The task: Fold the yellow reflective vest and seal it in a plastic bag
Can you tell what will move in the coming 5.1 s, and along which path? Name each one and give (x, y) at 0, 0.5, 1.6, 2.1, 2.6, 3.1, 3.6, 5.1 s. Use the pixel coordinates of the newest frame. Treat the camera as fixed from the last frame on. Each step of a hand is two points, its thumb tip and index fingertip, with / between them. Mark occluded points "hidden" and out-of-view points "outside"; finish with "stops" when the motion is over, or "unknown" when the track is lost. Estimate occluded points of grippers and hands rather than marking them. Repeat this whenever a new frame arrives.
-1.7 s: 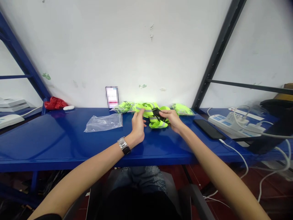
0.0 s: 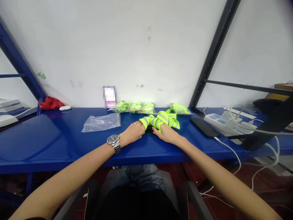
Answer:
yellow reflective vest: (159, 121) (159, 122) (159, 120) (159, 124) (159, 122) (159, 120) (159, 123) (154, 123)
left hand: (139, 131)/(146, 129) (152, 141)/(152, 133) (147, 131)/(146, 132) (149, 131)/(147, 132) (150, 129)/(149, 124) (151, 136)/(149, 131) (157, 126)/(152, 129) (150, 125)/(146, 129)
right hand: (153, 129)/(158, 133) (153, 137)/(155, 138) (153, 130)/(157, 134) (155, 129)/(161, 132) (150, 140)/(156, 132) (152, 134)/(156, 133) (159, 127)/(159, 126) (153, 137)/(155, 129)

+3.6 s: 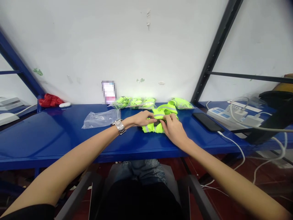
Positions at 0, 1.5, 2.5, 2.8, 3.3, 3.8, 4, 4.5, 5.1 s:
yellow reflective vest: (159, 118) (155, 118) (152, 123) (154, 124) (156, 120) (154, 121) (153, 121) (154, 124) (155, 121)
left hand: (158, 121)/(153, 124) (151, 120)/(147, 124) (152, 116)/(147, 122) (150, 117)/(146, 115) (157, 121)/(154, 120) (153, 111)/(150, 109) (151, 111)/(150, 109) (157, 133)/(156, 118) (151, 128)/(153, 118)
right hand: (160, 122)/(160, 121) (153, 132)/(156, 124) (155, 119)/(155, 119) (158, 134)/(154, 120) (156, 122)/(158, 124) (154, 113)/(158, 116) (153, 115)/(154, 114) (152, 130)/(152, 119) (155, 127)/(153, 115)

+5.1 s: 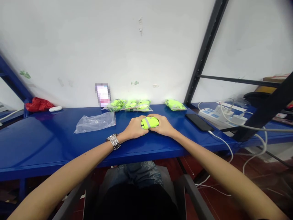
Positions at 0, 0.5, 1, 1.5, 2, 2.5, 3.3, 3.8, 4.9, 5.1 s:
yellow reflective vest: (150, 123) (151, 117) (152, 117) (151, 121) (152, 123) (150, 121) (150, 113) (145, 111) (151, 117) (151, 116)
left hand: (146, 130)/(148, 120) (151, 124)/(150, 112) (153, 126)/(151, 109) (149, 129)/(152, 112) (151, 136)/(153, 115) (149, 127)/(150, 110) (148, 123)/(146, 104) (146, 120)/(144, 104) (149, 126)/(150, 110) (148, 129)/(152, 110)
right hand: (150, 129)/(147, 118) (156, 110)/(153, 103) (154, 112)/(149, 105) (156, 109)/(145, 113) (154, 114)/(147, 115) (149, 113)/(145, 114) (154, 110)/(147, 109) (146, 112)/(143, 112) (144, 118)/(147, 109) (145, 118)/(148, 109)

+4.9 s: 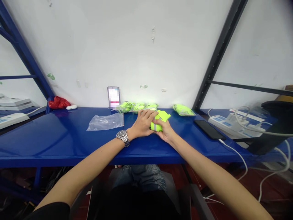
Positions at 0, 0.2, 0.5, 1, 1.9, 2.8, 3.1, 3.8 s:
yellow reflective vest: (159, 120) (159, 120) (157, 121) (155, 121) (150, 122) (151, 124) (151, 128) (149, 129)
clear plastic zip bag: (106, 122) (106, 122) (106, 122) (111, 122) (124, 121) (130, 121) (132, 122) (133, 124)
left hand: (157, 129)/(158, 113) (156, 132)/(161, 114) (133, 126)/(135, 106) (123, 127)/(124, 110) (143, 136)/(148, 110) (146, 132)/(151, 107) (147, 133)/(156, 111) (151, 135)/(158, 116)
right hand: (153, 121)/(155, 113) (154, 120)/(157, 113) (154, 121)/(157, 116) (152, 122)/(155, 117) (148, 124)/(147, 115) (147, 131)/(145, 123) (146, 136)/(150, 133) (151, 136)/(152, 136)

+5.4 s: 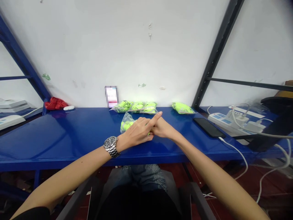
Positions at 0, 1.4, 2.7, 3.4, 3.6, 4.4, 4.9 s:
yellow reflective vest: (134, 125) (130, 125) (144, 119) (141, 119) (140, 119) (139, 121) (142, 120)
clear plastic zip bag: (131, 125) (129, 125) (144, 118) (141, 119) (139, 119) (139, 120) (142, 119)
left hand: (150, 131)/(158, 113) (150, 132)/(156, 111) (146, 109)/(144, 106) (137, 109)/(138, 110) (133, 109)/(132, 111) (133, 107)/(132, 109) (126, 109)/(136, 105)

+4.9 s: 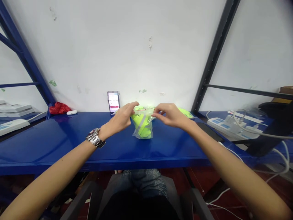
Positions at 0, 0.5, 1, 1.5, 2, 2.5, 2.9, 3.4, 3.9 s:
left hand: (129, 114)/(138, 110) (143, 112)/(143, 110) (144, 119)/(143, 117) (146, 121)/(144, 123) (138, 118)/(145, 119) (152, 115)/(150, 118) (151, 118)/(149, 121) stops
right hand: (153, 115)/(155, 117) (155, 113)/(155, 111) (153, 117)/(154, 113) (154, 117)/(153, 117) (156, 118)/(157, 119) stops

